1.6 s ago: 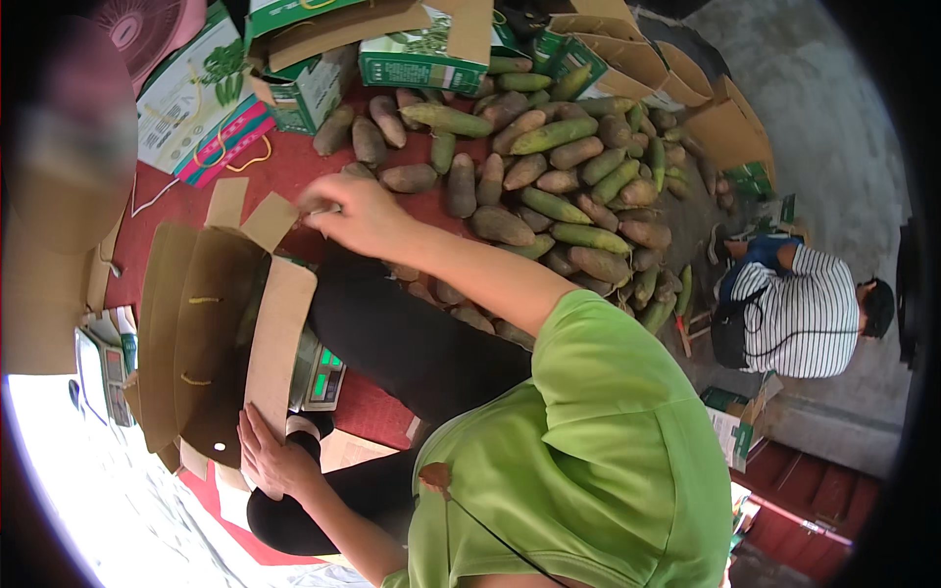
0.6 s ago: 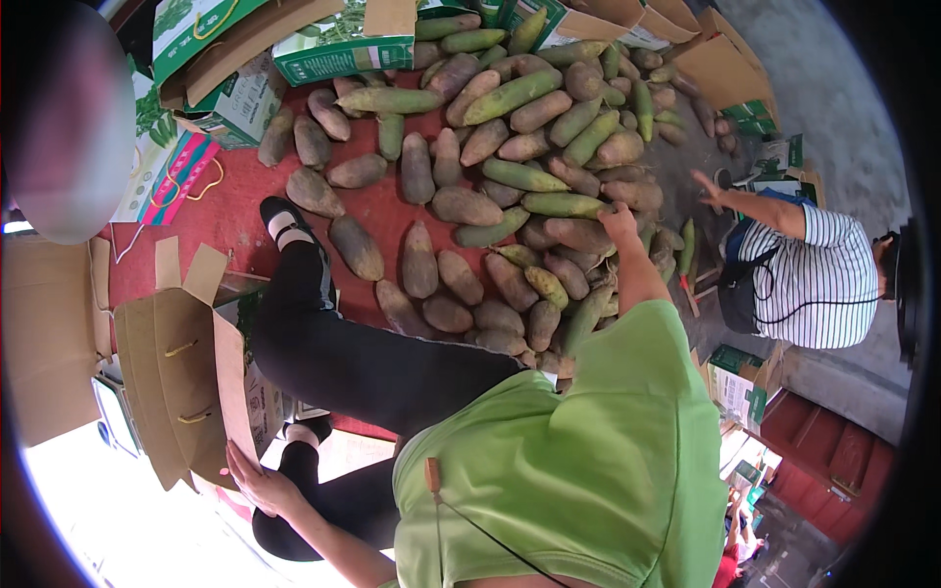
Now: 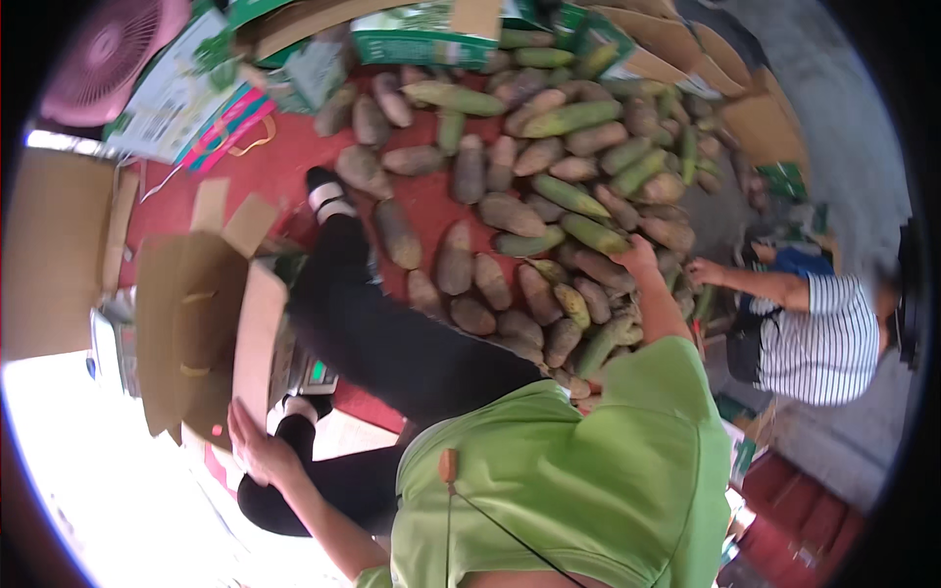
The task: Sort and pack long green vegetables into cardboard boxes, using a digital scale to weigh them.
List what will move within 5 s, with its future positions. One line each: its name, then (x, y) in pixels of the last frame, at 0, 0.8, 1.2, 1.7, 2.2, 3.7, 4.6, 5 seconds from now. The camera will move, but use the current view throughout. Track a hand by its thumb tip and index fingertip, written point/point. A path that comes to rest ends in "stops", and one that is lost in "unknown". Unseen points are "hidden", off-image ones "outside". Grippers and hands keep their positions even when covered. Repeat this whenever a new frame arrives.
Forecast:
open green-and-white cardboard box with yellow handles: (221, 335) (232, 352) (231, 355) (240, 354) (238, 322) (238, 338) (229, 353) (229, 355)
long yellow-green radish: (594, 234) (480, 138) (233, 281) (250, 330) stops
long green radish: (570, 196) (570, 196) (570, 196) (570, 196) (570, 196) (566, 186) (170, 315) hidden
left hand: (248, 424)/(233, 399) (278, 407)/(255, 383) (281, 409)/(255, 385) (277, 404)/(254, 380) (277, 411)/(245, 383) (269, 419)/(244, 387) (269, 408)/(249, 386) (264, 412)/(247, 386)
right hand: (612, 257)/(628, 236) (545, 141)/(537, 107) (224, 291)/(217, 249) (219, 276)/(215, 246) (518, 237)/(522, 231) (576, 215)/(593, 178) (190, 344)/(151, 318) (197, 328)/(170, 292)

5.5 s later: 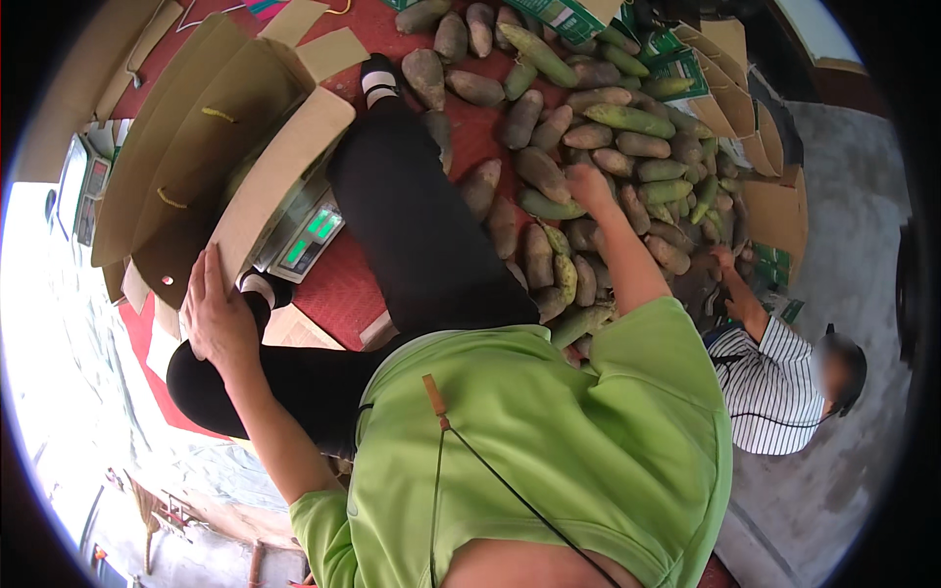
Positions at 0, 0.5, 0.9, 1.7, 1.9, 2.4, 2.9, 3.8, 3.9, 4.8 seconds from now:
open green-and-white cardboard box with yellow handles: (228, 176) (225, 163) (216, 172) (221, 183) (215, 179) (204, 192) (211, 192) (221, 170) (224, 167) (220, 185)
thick brown muddy radish: hidden (646, 223) (646, 223) (575, 184) (511, 81) (204, 120) (265, 130) stops
left hand: (220, 285)/(210, 243) (182, 323)/(165, 297) (173, 336)/(155, 312) (203, 335)/(192, 306) (204, 332)/(194, 306) (202, 331)/(192, 305) (191, 325)/(186, 303) (184, 322)/(180, 300) (184, 322)/(179, 299) (194, 327)/(189, 304)
right hand: (563, 183)/(569, 172) (550, 246)/(555, 237) (599, 243)/(614, 220) (581, 200)/(601, 175) (537, 112)/(552, 66) (252, 120)/(210, 83) (346, 57)/(336, 23) (583, 292)/(590, 284) (573, 299)/(582, 293) (550, 277)/(578, 253)

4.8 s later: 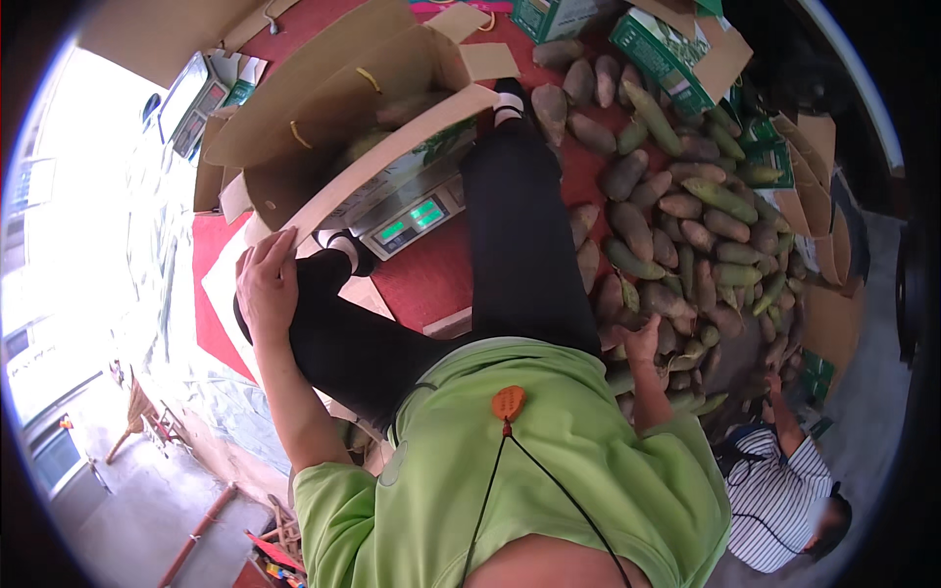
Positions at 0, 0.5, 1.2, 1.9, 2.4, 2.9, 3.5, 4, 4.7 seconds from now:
open green-and-white cardboard box with yellow handles: (360, 140) (345, 145) (337, 150) (362, 143) (366, 131) (357, 128) (357, 141) (356, 144) (346, 152)
reddish-brown muddy radish: (629, 323) (638, 86) (331, 152) (335, 145) stops
tapered green radish: (623, 383) (623, 383) (623, 383) (623, 383) (623, 383) (623, 383) (610, 388) (631, 380) (474, 9)
left hand: (288, 252)/(292, 231) (291, 249)/(293, 230) (293, 251)/(295, 228) (283, 245)/(286, 225) (283, 247)/(280, 220) (276, 247)/(268, 221) (287, 250)/(279, 222) (291, 251)/(278, 221) (293, 253)/(284, 231)
right hand: (616, 328)/(646, 314) (646, 115)/(699, 66) (325, 168)/(290, 132) (628, 204)/(634, 187) (642, 321)/(650, 318) (632, 387)/(635, 390) (621, 371)/(620, 385) (639, 358)/(659, 356) (504, 63)/outside

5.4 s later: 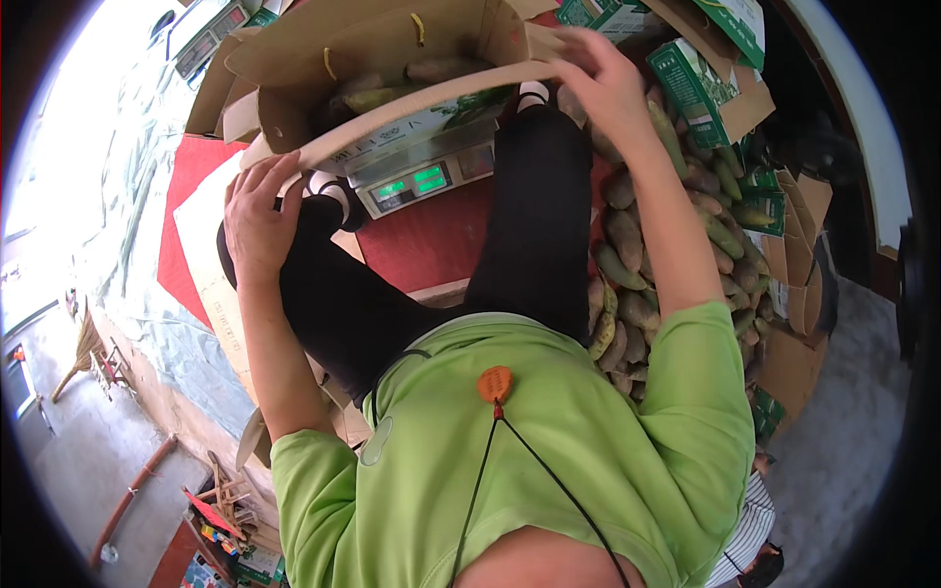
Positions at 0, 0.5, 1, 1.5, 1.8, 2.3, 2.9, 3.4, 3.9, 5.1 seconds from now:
open green-and-white cardboard box with yellow handles: (390, 96) (394, 94) (366, 83) (360, 72) (363, 86) (377, 90) (390, 82) (391, 80) (389, 81) (394, 96)
mottled yellowish radish: (603, 335) (603, 335) (603, 335) (603, 335) (601, 329) (601, 328) (650, 215) (476, 30) (433, 75) (433, 75)
left hand: (299, 180)/(295, 153) (306, 174)/(303, 146) (279, 181)/(281, 155) (283, 177)/(281, 150) (292, 182)/(293, 154) (295, 182)/(294, 153) (304, 184)/(305, 164) (305, 185)/(303, 164) (310, 182)/(303, 157) (253, 169)/(262, 157)
right hand: (556, 63)/(557, 34) (611, 301)/(610, 297) (558, 339)/(559, 332) (599, 335)/(613, 321) (592, 343)/(612, 323) (593, 334)/(616, 324) (652, 224)/(677, 207) (522, 31)/outside (608, 181)/(611, 173) (555, 49)/(541, 48)

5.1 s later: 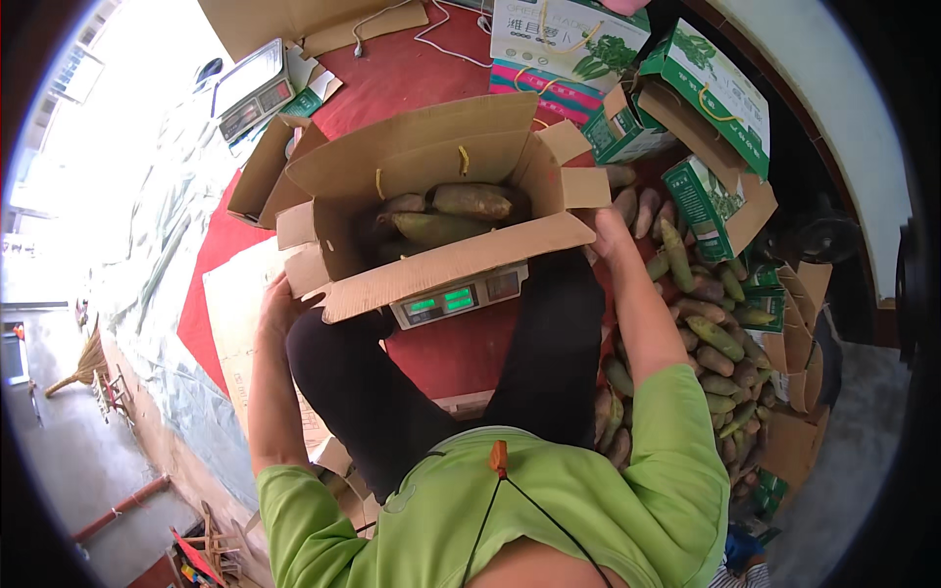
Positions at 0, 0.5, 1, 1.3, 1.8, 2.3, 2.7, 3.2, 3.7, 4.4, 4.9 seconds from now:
open green-and-white cardboard box with yellow handles: (434, 218) (434, 219) (432, 213) (393, 211) (264, 302) (282, 434) (282, 457) stops
left hand: (298, 272)/(306, 259) (314, 262)/(322, 258) (322, 247)/(333, 245) (282, 250)/(296, 248) (194, 373)/(203, 363) (221, 475)/(230, 469) (214, 505)/(211, 501) (382, 416)/(378, 403) (404, 457)/(387, 451) (419, 476)/(410, 471) (391, 497)/(394, 492)
right hand: (584, 187)/(571, 183) (571, 168)/(563, 163) (566, 155)/(554, 157) (528, 143)/(521, 138) (323, 189)/(315, 200) (321, 392)/(323, 387) (299, 400)/(292, 394) (305, 244)/(291, 235) (443, 184)/(422, 174) (518, 173)/(498, 161) (562, 173)/(541, 159)

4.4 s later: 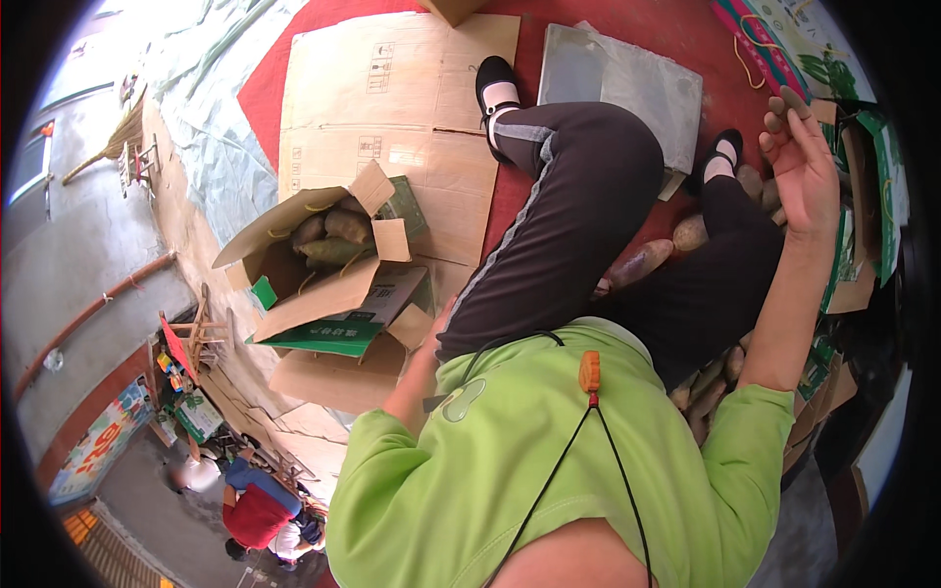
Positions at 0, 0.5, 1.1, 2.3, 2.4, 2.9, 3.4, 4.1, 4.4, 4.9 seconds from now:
open green-and-white cardboard box with yellow handles: (326, 253) (326, 253) (320, 260) (331, 276) (334, 262) (317, 249) hidden hidden hidden hidden
left hand: (462, 323)/(452, 313) (430, 338)/(433, 333) (390, 190)/(356, 168) (405, 262)/(395, 242) (408, 260)/(399, 239) (397, 254)/(391, 238) (447, 196)/(453, 182) (602, 93)/(609, 66) (586, 93)/(592, 69) (586, 94)/(588, 71)
right hand: (797, 117)/(780, 89) (810, 144)/(796, 116) (805, 146)/(792, 120) (797, 141)/(785, 118) (799, 143)/(787, 119) (779, 134)/(772, 115) (762, 119)/(757, 107) (836, 151)/(834, 135) (860, 184)/(863, 183) (885, 198)/(881, 201)

